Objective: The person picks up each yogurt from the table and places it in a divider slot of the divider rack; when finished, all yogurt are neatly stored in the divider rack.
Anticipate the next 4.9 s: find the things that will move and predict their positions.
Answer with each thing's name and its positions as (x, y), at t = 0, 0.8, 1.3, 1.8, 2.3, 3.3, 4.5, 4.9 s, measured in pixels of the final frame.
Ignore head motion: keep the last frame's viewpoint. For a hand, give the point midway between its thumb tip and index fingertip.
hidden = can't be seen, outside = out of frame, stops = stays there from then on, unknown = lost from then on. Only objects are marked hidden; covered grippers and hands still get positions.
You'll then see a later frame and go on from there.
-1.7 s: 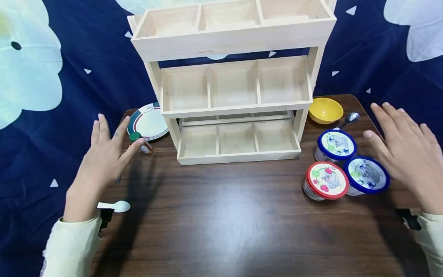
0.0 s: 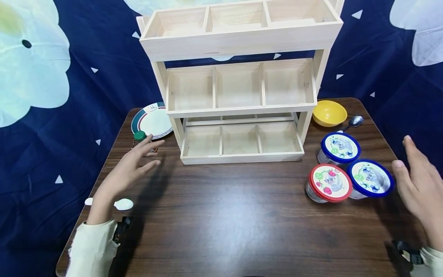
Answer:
blue-lidded yogurt cup: (369, 179) (369, 179) (369, 179) (369, 179) (369, 179) (367, 178) (377, 178) (382, 179)
left hand: (155, 153) (168, 155) (173, 156) (174, 156) (175, 157) stops
right hand: (401, 146) (398, 158) (396, 162) (389, 166) (384, 169) (372, 175) (386, 174) (392, 174)

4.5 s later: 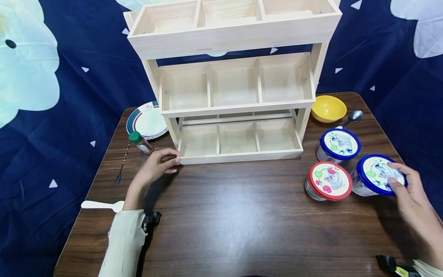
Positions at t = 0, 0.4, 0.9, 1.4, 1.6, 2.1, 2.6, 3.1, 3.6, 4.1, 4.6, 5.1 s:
blue-lidded yogurt cup: (378, 176) (383, 176) (383, 171) (381, 168) (382, 167) (386, 163) (381, 161) (360, 155) (348, 154) (333, 151) (313, 150) (302, 149)
right hand: (387, 171) (393, 171) (396, 165) (396, 161) (395, 160) (398, 154) (390, 151) (367, 147) (354, 147) (337, 142) (316, 141) (303, 140)

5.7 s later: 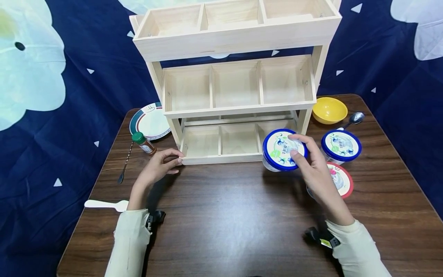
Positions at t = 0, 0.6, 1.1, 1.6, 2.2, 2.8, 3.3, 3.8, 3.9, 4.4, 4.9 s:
blue-lidded yogurt cup: (284, 151) (277, 149) (269, 146) (260, 144) (250, 143) (241, 142) (230, 141) (223, 139) (221, 139) (215, 139) (209, 138)
right hand: (285, 142) (277, 141) (269, 139) (260, 136) (249, 135) (240, 134) (229, 134) (221, 131) (220, 131) (213, 131) (208, 130)

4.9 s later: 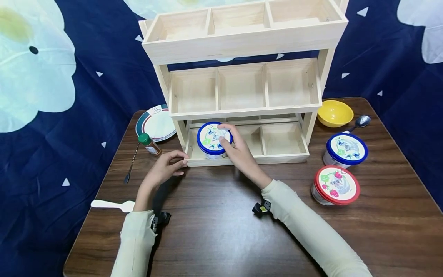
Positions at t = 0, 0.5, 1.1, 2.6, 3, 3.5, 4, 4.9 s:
blue-lidded yogurt cup: (215, 140) (208, 139) (205, 137) stops
right hand: (213, 132) (206, 130) (202, 129) (212, 133) (223, 129) (236, 129) (251, 127) (292, 129)

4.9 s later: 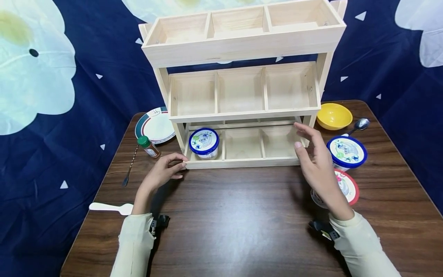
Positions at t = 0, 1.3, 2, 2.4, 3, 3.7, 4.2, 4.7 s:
red-lidded yogurt cup: (344, 188) (344, 188) (344, 188) (344, 188) (344, 188) (344, 188) (335, 188) (333, 188)
right hand: (291, 132) (339, 150) (355, 162) (355, 167) (354, 171) (347, 176) (343, 183) (340, 184)

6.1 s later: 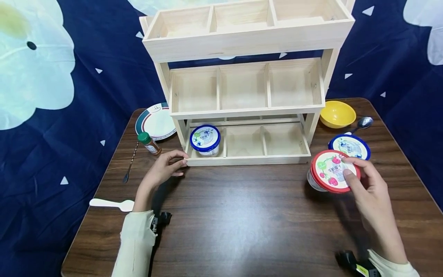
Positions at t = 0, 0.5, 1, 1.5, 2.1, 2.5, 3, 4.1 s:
red-lidded yogurt cup: (334, 172) (332, 164) (330, 157) (325, 149) (316, 145) (309, 143) (301, 143) (278, 144)
right hand: (340, 164) (336, 156) (334, 148) (331, 140) (321, 136) (313, 135) (304, 134) (280, 135)

